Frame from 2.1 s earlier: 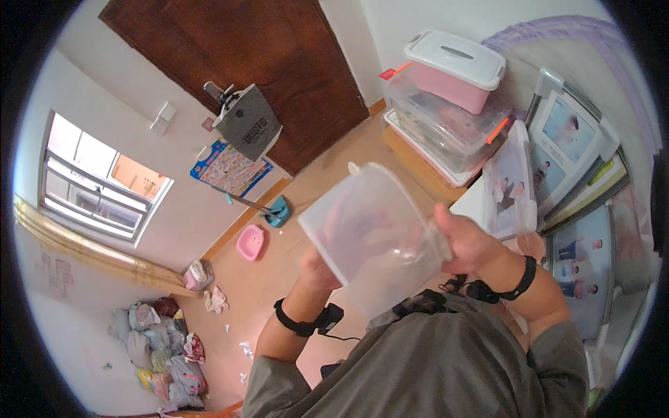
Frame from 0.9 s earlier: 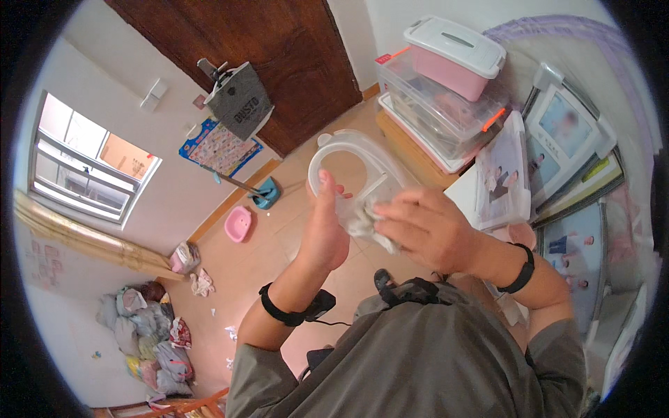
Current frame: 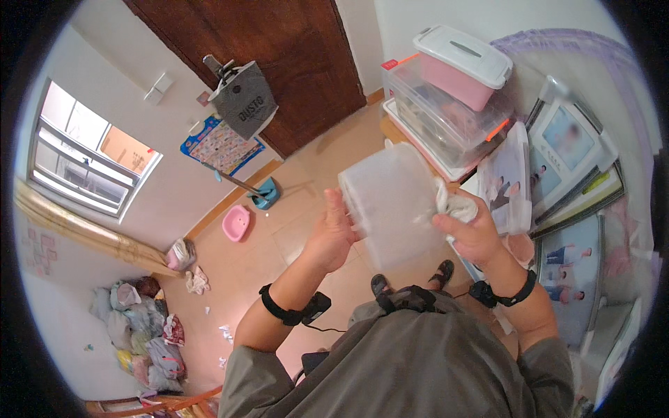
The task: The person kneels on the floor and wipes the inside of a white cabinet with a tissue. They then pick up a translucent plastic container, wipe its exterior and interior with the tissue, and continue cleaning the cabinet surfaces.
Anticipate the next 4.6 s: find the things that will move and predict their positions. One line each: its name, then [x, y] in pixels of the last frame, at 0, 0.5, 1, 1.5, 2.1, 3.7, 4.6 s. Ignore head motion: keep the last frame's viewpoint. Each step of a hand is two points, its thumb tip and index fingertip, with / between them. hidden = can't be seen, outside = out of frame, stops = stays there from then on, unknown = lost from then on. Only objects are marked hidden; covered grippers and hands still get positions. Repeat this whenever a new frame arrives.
translucent plastic container: [395, 207] [381, 221] [394, 218] [399, 210] [404, 213] [405, 211] [409, 215]
crumpled white tissue: [452, 206] [403, 251] [421, 223] [395, 216] [406, 207] [400, 207] [401, 210]
left hand: [323, 189]/[360, 182] [332, 267]/[328, 181] [385, 273]/[348, 184] [401, 265]/[357, 177] [400, 264]/[365, 175] [400, 255]/[368, 182] [403, 257]/[371, 188]
right hand: [435, 224]/[427, 206] [422, 270]/[413, 257] [425, 231]/[424, 215] [406, 223]/[396, 213] [412, 209]/[410, 201] [412, 207]/[416, 207] [417, 213]/[419, 213]

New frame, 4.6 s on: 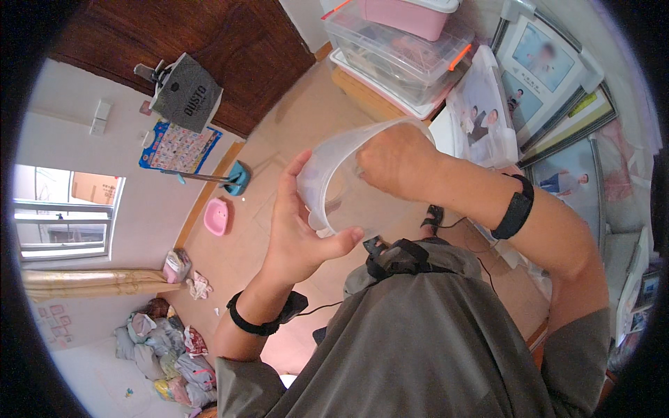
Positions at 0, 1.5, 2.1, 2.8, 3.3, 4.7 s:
translucent plastic container: [361, 178] [369, 184] [374, 184] [339, 157] [349, 185] [367, 164]
crumpled white tissue: [358, 168] [358, 177] [371, 174] [438, 130] [449, 94] [408, 125]
left hand: [362, 234]/[309, 154] [363, 239]/[318, 159] [360, 237]/[319, 152] [347, 210]/[289, 142] [323, 218]/[355, 238] [331, 214]/[296, 147]
right hand: [377, 168]/[381, 167] [375, 177]/[379, 176] [384, 172]/[381, 155] [446, 118]/[459, 112] [449, 67]/[447, 55] [402, 140]/[404, 116]

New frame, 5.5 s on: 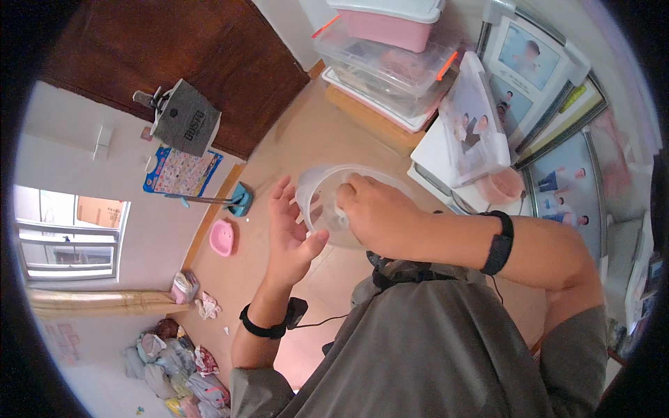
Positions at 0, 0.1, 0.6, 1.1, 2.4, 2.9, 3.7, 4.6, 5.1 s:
translucent plastic container: [350, 204] [352, 204] [352, 204] [336, 194] [351, 195] [350, 193] [353, 187] [372, 189] [363, 186]
crumpled white tissue: [337, 214] [328, 204] [348, 213] [368, 221] hidden [330, 192] hidden [319, 195] [307, 181]
left hand: [328, 231]/[289, 176] [327, 231]/[287, 175] [328, 232]/[292, 179] [311, 221]/[273, 173] [335, 236]/[284, 173] [325, 234]/[277, 172] [338, 233]/[282, 168] [327, 228]/[290, 160] [320, 232]/[276, 157]
right hand: [350, 217]/[349, 198] [340, 217]/[340, 193] [325, 209]/[313, 206] [363, 213]/[360, 200] [359, 198]/[355, 178] [362, 216]/[344, 196] [350, 188]/[354, 177] [330, 187]/[329, 165] [342, 201]/[305, 180]

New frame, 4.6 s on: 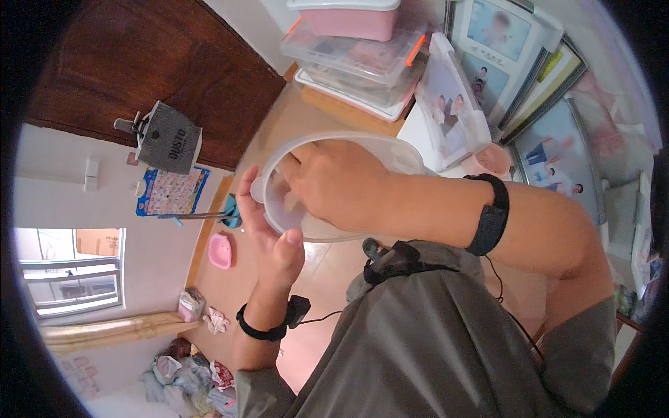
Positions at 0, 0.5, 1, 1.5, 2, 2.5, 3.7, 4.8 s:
translucent plastic container: [337, 186] [327, 184] [297, 184] [311, 177] [299, 185] [303, 183] [314, 167] [306, 176]
crumpled white tissue: [286, 199] [275, 186] [324, 197] [316, 191] [310, 187] [269, 190] [357, 169] hidden
left hand: [291, 231]/[256, 168] [284, 236]/[242, 167] [264, 231]/[226, 173] [299, 243]/[232, 172] [279, 232]/[225, 177] [270, 230]/[235, 174] [290, 221]/[257, 173] [312, 211]/[261, 161]
right hand: [296, 190]/[293, 168] [312, 201]/[273, 186] [336, 207]/[323, 193] [298, 222]/[286, 202] [330, 212]/[325, 203] [288, 215]/[268, 199] [344, 169]/[346, 159] [346, 171]/[332, 160]

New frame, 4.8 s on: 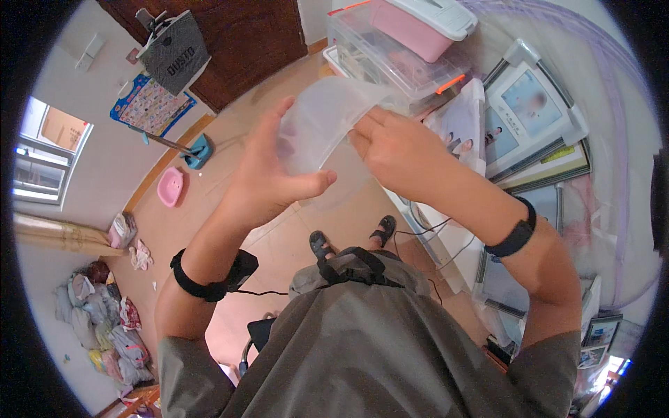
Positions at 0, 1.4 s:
translucent plastic container: [334, 141] [314, 124]
left hand: [329, 177]/[290, 104] [299, 154]/[272, 87]
right hand: [369, 155]/[359, 139] [362, 141]/[353, 127]

